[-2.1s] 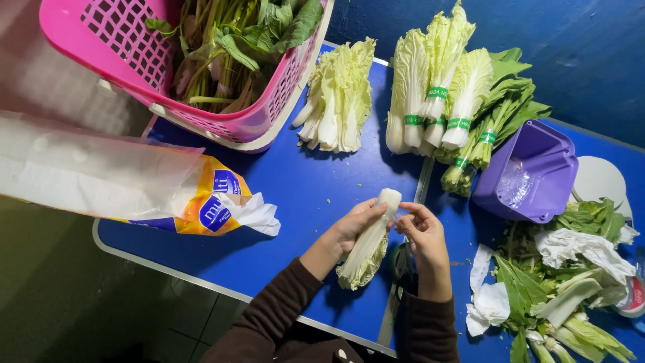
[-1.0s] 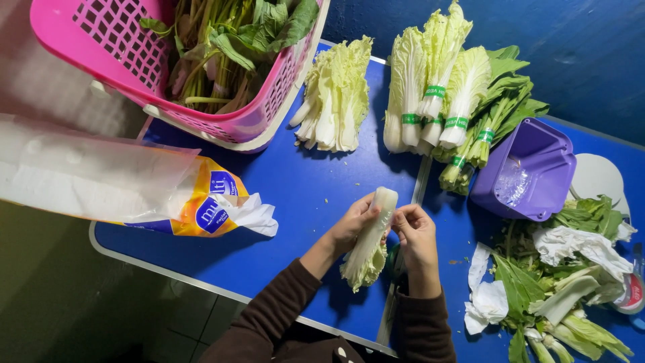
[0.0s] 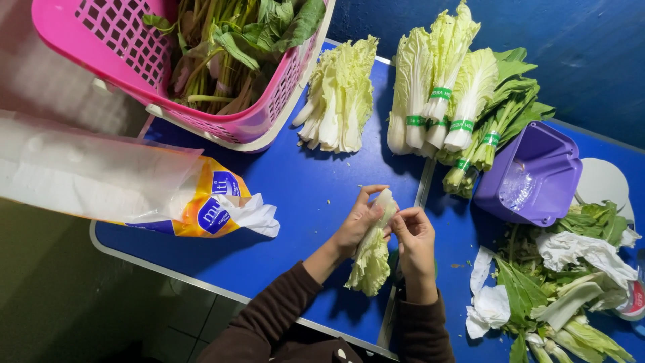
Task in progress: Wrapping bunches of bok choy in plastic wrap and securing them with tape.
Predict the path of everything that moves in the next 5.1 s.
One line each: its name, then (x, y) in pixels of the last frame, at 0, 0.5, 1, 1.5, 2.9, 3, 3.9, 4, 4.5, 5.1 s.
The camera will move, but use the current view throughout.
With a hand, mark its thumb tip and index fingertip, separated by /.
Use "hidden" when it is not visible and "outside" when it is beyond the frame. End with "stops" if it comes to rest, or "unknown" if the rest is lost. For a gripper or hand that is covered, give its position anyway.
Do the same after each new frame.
pale green bok choy bunch: (373, 244) (373, 242) (376, 241) (378, 239) (356, 220) (354, 219) (356, 221) (356, 217) stops
green tape roll: (399, 265) (399, 265) (399, 265) (399, 265) (399, 265) (399, 265) (396, 199) (390, 202) (392, 201) (385, 200)
black-handled scissors: hidden hidden hidden hidden (446, 277) (453, 281) (456, 289) stops
left hand: (388, 212)/(388, 188) (381, 205)/(390, 192) (382, 200)/(394, 194) (397, 223)/(397, 193) (373, 197)/(369, 185) (371, 197)/(367, 184) (370, 204)/(372, 190) (369, 199)/(369, 185) (377, 195)/(376, 183) (373, 194)/(372, 176)
right hand: (394, 215)/(397, 217) (394, 217)/(396, 221) (396, 214)/(399, 217) (397, 214)/(401, 212) (444, 274)/(454, 251) (454, 277)/(469, 255) (424, 205)/(409, 199) (415, 210)/(400, 199) (397, 221)/(402, 195) (380, 215)/(389, 197)

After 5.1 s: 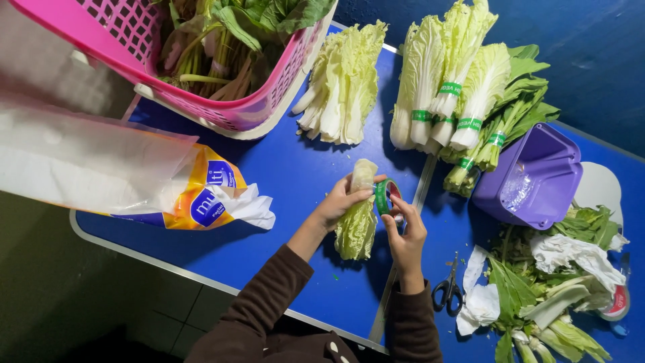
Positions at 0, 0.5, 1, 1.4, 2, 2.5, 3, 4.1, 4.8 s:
pale green bok choy bunch: (358, 210) (358, 210) (358, 213) (362, 215) (367, 219) (372, 219) (366, 216) stops
green tape roll: (388, 199) (387, 201) (390, 202) (392, 205) (396, 212) (394, 212) (390, 206) stops
left hand: (375, 192)/(374, 172) (379, 195)/(377, 170) (380, 204)/(380, 174) (382, 210)/(383, 186) (390, 215)/(389, 193) (388, 215)/(387, 193) (381, 209)/(377, 188) stops
right hand: (381, 214)/(391, 196) (379, 219)/(395, 191) (398, 212)/(404, 197) (403, 211)/(409, 199) (409, 211)/(410, 212) (417, 210)/(414, 216) (379, 219)/(397, 194) (399, 213)/(406, 203) (397, 214)/(398, 204)

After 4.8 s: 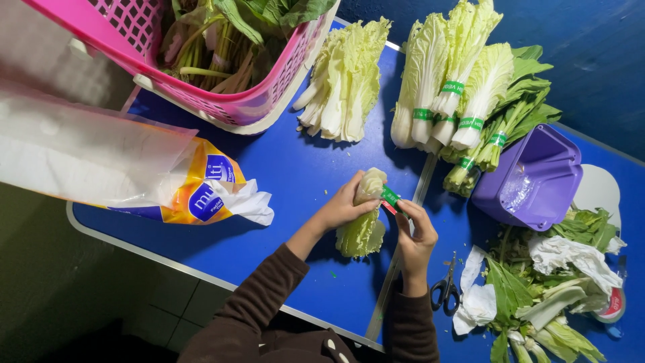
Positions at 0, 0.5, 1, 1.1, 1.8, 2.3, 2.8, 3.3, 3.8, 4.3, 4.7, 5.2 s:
green tape roll: (391, 201) (386, 214) (386, 214) (386, 214) (384, 212) (384, 213) (383, 213) (383, 207) (384, 214) (383, 214) (383, 211) (396, 195)
right hand: (397, 212)/(398, 202) (397, 213)/(400, 198) (388, 205)/(389, 205) (388, 205)/(391, 206) (393, 205)/(390, 211) (388, 201)/(387, 200) (404, 205)/(399, 206) (393, 206)/(396, 210) (388, 198)/(385, 194) (387, 195)/(394, 202) (388, 200)/(390, 205) (410, 199)/(407, 182)

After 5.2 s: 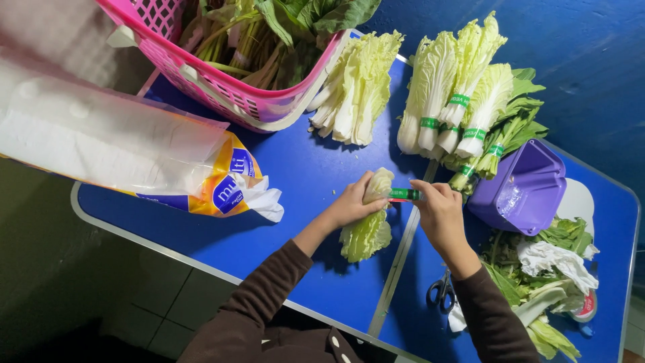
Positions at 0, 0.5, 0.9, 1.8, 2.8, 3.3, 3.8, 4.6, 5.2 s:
pale green bok choy bunch: (369, 216) (376, 226) (378, 230) (377, 229) (376, 228) (377, 232) (376, 233) (363, 228) (345, 234)
green tape roll: (404, 196) (392, 181) (396, 179) (391, 181) (389, 183) (389, 185) (389, 185) (400, 197) (390, 226)
left hand: (387, 205)/(379, 187) (400, 217)/(395, 184) (403, 223)/(398, 180) (399, 222)/(395, 186) (406, 227)/(394, 190) (400, 226)/(393, 202) (398, 227)/(392, 205) (393, 222)/(389, 202) (380, 224)/(395, 211)
right hand: (416, 200)/(414, 184) (408, 200)/(414, 178) (404, 195)/(413, 172) (405, 190)/(412, 175) (424, 193)/(431, 179) (406, 191)/(411, 186) (409, 188)/(411, 188) (415, 194)/(415, 195) (402, 225)/(394, 214)

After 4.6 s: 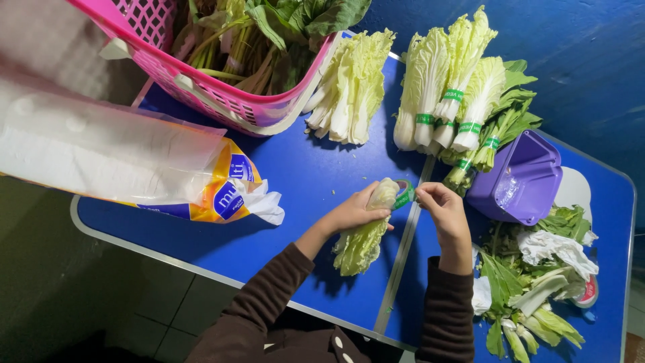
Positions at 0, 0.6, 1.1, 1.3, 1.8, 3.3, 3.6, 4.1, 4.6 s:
pale green bok choy bunch: (366, 228) (348, 234) (350, 236) (350, 234) (356, 223) (355, 229) (357, 227) (365, 228) (362, 226)
green tape roll: (401, 195) (393, 224) (395, 230) (393, 226) (410, 232) hidden hidden hidden (394, 218)
left hand: (395, 220)/(390, 200) (383, 223)/(396, 208) (385, 224)/(396, 213) (386, 224)/(398, 210) (380, 219)/(386, 203) (375, 188)/(385, 194) (370, 179)/(375, 192) (387, 210)/(382, 191) (387, 215)/(384, 189)
right hand: (416, 191)/(416, 191) (405, 222)/(396, 212) (396, 227)/(393, 222) (401, 223)/(399, 225) (425, 223)/(419, 235) (380, 206)/(386, 210) (379, 199)/(385, 204) (378, 196)/(392, 188) (390, 213)/(406, 175)

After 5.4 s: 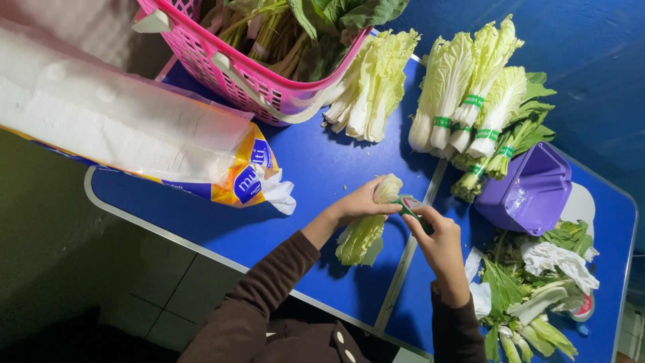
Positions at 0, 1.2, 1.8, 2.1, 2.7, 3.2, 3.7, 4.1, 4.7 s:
pale green bok choy bunch: (369, 222) (372, 231) (374, 217) (379, 200) (385, 221) (394, 239) (390, 229) (392, 209) (404, 224)
green tape roll: (414, 212) (427, 218) (428, 221) (436, 223) (439, 229) (451, 229) (450, 229) (444, 232) (451, 228)
left hand: (401, 209)/(398, 186) (402, 214)/(396, 185) (404, 204)/(404, 180) (406, 203)/(404, 172) (406, 214)/(408, 193) (419, 200)/(429, 188) (422, 227)/(409, 186) (400, 213)/(416, 196) (420, 213)/(429, 203)
right hand: (402, 217)/(407, 213) (413, 236)/(441, 213) (418, 234)/(430, 221) (427, 230)/(431, 229) (424, 239)/(435, 229) (431, 239)/(443, 227) (435, 238)/(447, 226) (432, 251)/(442, 226) (434, 237)/(440, 225)

